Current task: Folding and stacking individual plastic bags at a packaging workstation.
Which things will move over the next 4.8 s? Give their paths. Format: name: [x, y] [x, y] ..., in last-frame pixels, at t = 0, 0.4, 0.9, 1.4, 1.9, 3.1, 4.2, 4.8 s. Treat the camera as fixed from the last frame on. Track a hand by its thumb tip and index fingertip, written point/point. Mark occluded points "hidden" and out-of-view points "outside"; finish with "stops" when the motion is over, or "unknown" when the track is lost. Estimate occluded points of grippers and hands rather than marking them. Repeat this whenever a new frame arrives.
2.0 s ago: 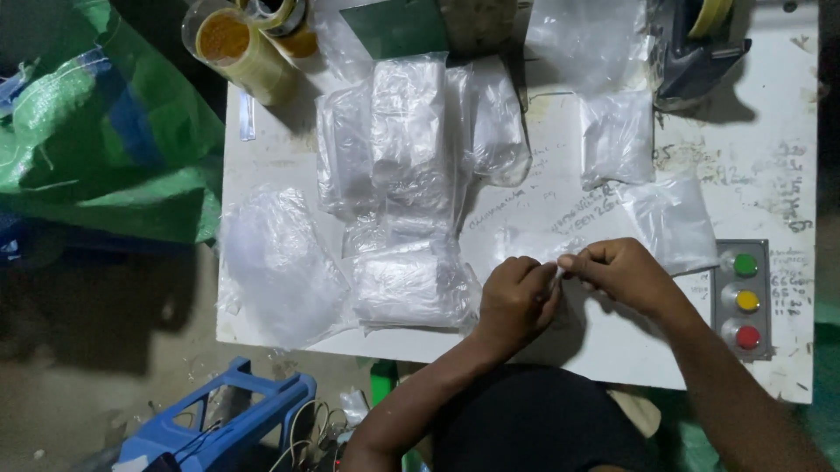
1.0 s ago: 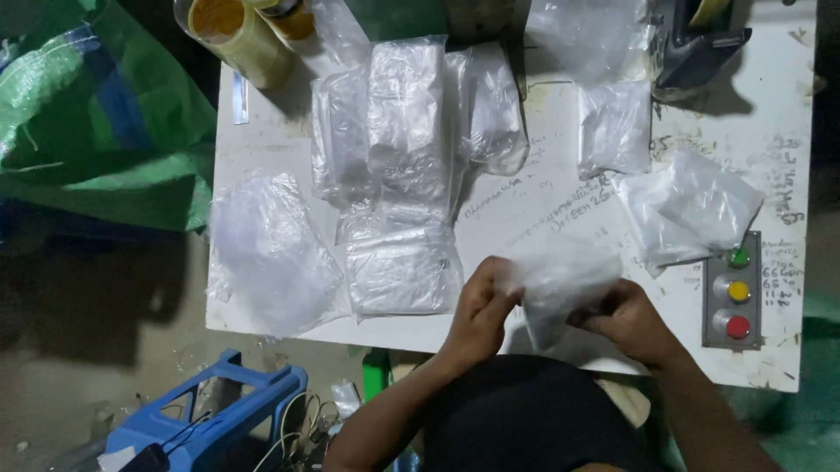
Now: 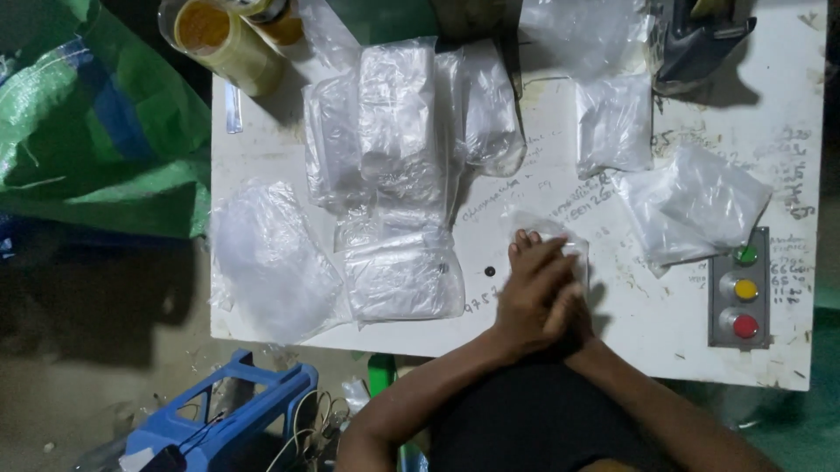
folded clear plastic bag packet: [551, 269] [552, 301] [553, 330] [538, 312] [519, 270] [718, 189] [718, 197] [718, 197]
folded clear plastic bag packet: [400, 275] [400, 275] [400, 275] [400, 275] [400, 275] [409, 273] [539, 304] [552, 332]
left hand: [580, 294]/[581, 260] [543, 284]/[535, 263] [542, 309]/[532, 305] [520, 306]/[512, 310] [510, 292]/[505, 284] [435, 350]/[422, 308] [517, 280]/[511, 264] [539, 307]/[528, 302]
right hand: [534, 285]/[528, 265] [564, 279]/[562, 277] [558, 308]/[565, 305] [647, 201]/[633, 203] [740, 24]/[743, 32] [642, 258]/[701, 193] [574, 298]/[572, 285] [554, 306]/[558, 300]

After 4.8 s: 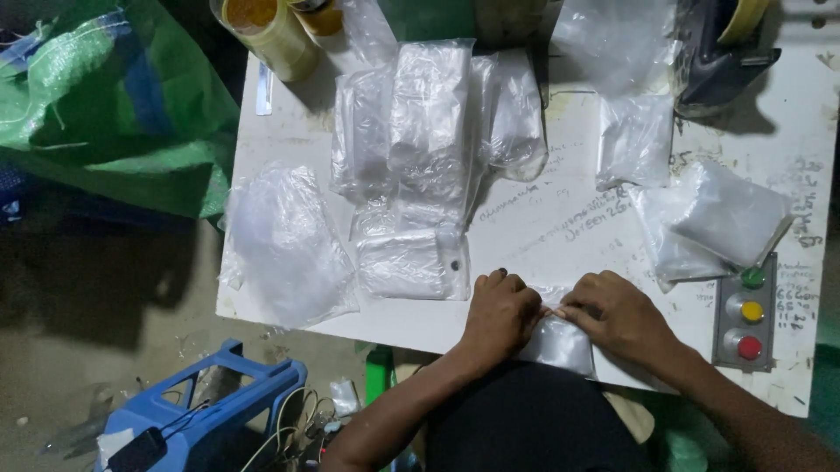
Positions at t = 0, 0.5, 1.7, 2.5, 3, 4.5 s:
folded clear plastic bag packet: [556, 336] [540, 317] [546, 285] [740, 205] stops
folded clear plastic bag packet: [407, 262] [407, 262] [407, 262] [536, 288] [545, 310] [488, 283]
left hand: [546, 310]/[535, 304] [535, 308]/[526, 312] [539, 300]/[538, 296] [492, 298]/[502, 295] [530, 288]/[523, 265] [488, 295]/[482, 292]
right hand: [561, 310]/[565, 305] [626, 268]/[608, 262] [549, 301]/[554, 277] [591, 326]/[614, 261] [560, 297]/[561, 278] [772, 52]/[765, 77]

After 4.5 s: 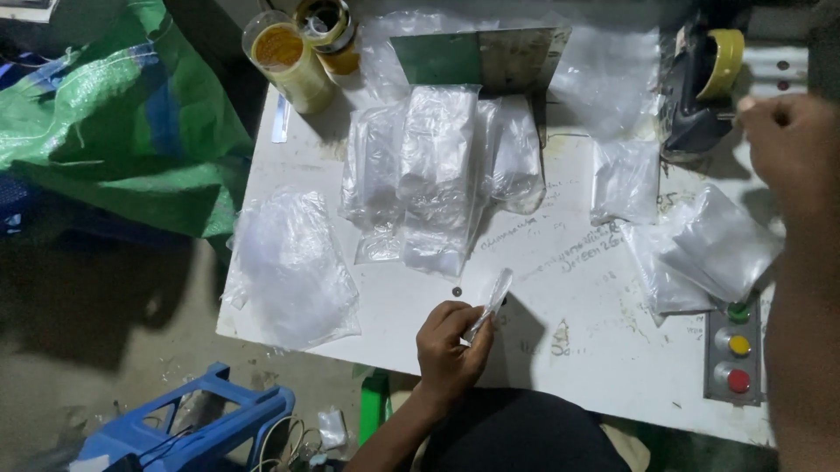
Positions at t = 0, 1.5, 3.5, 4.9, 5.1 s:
folded clear plastic bag packet: [724, 241] [671, 261] hidden hidden hidden
folded clear plastic bag packet: [490, 304] [664, 249] hidden hidden hidden
folded clear plastic bag packet: [663, 273] [697, 299] hidden hidden hidden
folded clear plastic bag packet: [440, 148] [440, 148] [469, 154] [583, 296] [570, 315]
left hand: [489, 317]/[483, 313] [695, 288]/[663, 265] [442, 202]/[442, 191] [630, 348]/[627, 301] [551, 302]/[558, 290]
right hand: [744, 107]/[739, 127] [673, 280]/[683, 252] outside [579, 305]/[572, 289] [576, 301]/[569, 289]

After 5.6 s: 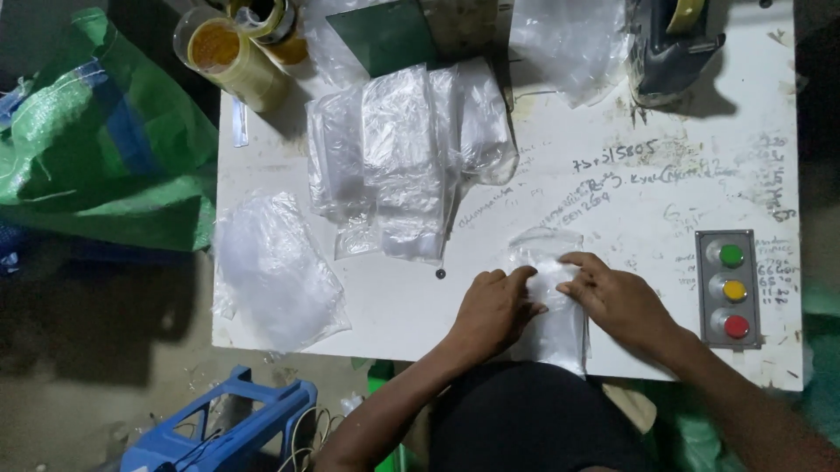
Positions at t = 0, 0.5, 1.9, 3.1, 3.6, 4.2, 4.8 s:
folded clear plastic bag packet: [547, 295] [541, 325] [516, 279] [662, 207] stops
folded clear plastic bag packet: hidden [544, 262] [544, 262] [552, 332] [548, 338] [470, 283] [494, 263]
left hand: [539, 305]/[536, 283] [541, 332]/[530, 298] [531, 291]/[532, 287] [538, 302]/[543, 285] [543, 323]/[531, 296] [468, 302]/[462, 288] [515, 291]/[515, 287]
right hand: [561, 290]/[560, 272] [555, 326]/[568, 342] [542, 291]/[546, 240] [564, 302]/[555, 295] [556, 317]/[555, 331] [719, 12]/[692, 40] [544, 259]/[549, 279]

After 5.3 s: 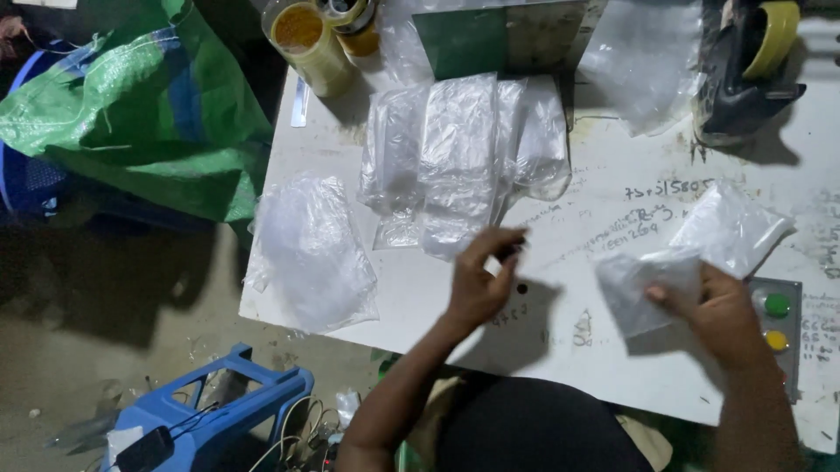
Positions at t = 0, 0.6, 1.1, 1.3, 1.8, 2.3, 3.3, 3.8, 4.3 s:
folded clear plastic bag packet: [647, 288] [722, 246] stops
folded clear plastic bag packet: [459, 138] [566, 283] [568, 306] [563, 321] [563, 338] [562, 348] [512, 285] [544, 268] [604, 308]
left hand: [508, 258]/[522, 231] [543, 253]/[550, 251] [555, 292]/[555, 273] [556, 295]/[552, 293] [561, 317]/[555, 299] [547, 321]/[542, 316] [512, 296]/[507, 286] [560, 295]/[561, 288] [518, 270]/[531, 259]
right hand: [651, 290]/[660, 274] [603, 312]/[637, 238] [590, 313]/[592, 295] [578, 297]/[576, 291] [572, 320]/[579, 319] [567, 328]/[573, 322] [802, 80]/[796, 93] [585, 276]/[592, 292] [624, 301]/[626, 287]

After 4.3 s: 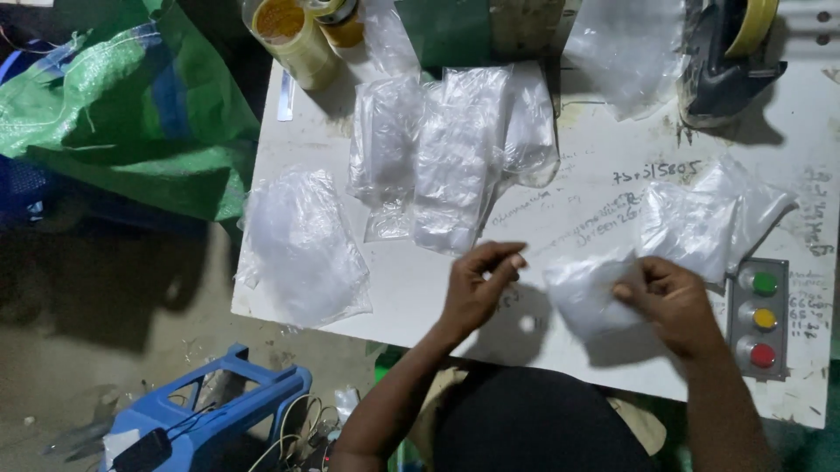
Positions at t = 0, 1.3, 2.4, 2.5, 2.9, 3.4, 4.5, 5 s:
folded clear plastic bag packet: [595, 294] [662, 246] stops
folded clear plastic bag packet: [454, 164] [544, 324] [505, 274] [503, 280] [507, 267] [534, 266] [616, 263] [616, 263]
folded clear plastic bag packet: hidden [465, 165] [465, 165] [465, 165] [465, 165] [465, 165] [531, 286] [546, 314]
left hand: [509, 257]/[522, 247] [532, 283]/[530, 280] [505, 289]/[499, 287] [502, 290]/[498, 282] [504, 284]/[499, 274] [548, 284]/[545, 278] [535, 334]/[542, 315] [522, 275]/[522, 270]
right hand: [614, 286]/[616, 272] [554, 281]/[549, 278] [804, 70]/[800, 69] [801, 43]/[774, 60] [750, 105]/[753, 119] [553, 270]/[563, 280] [552, 311]/[548, 298] [540, 269]/[536, 259]

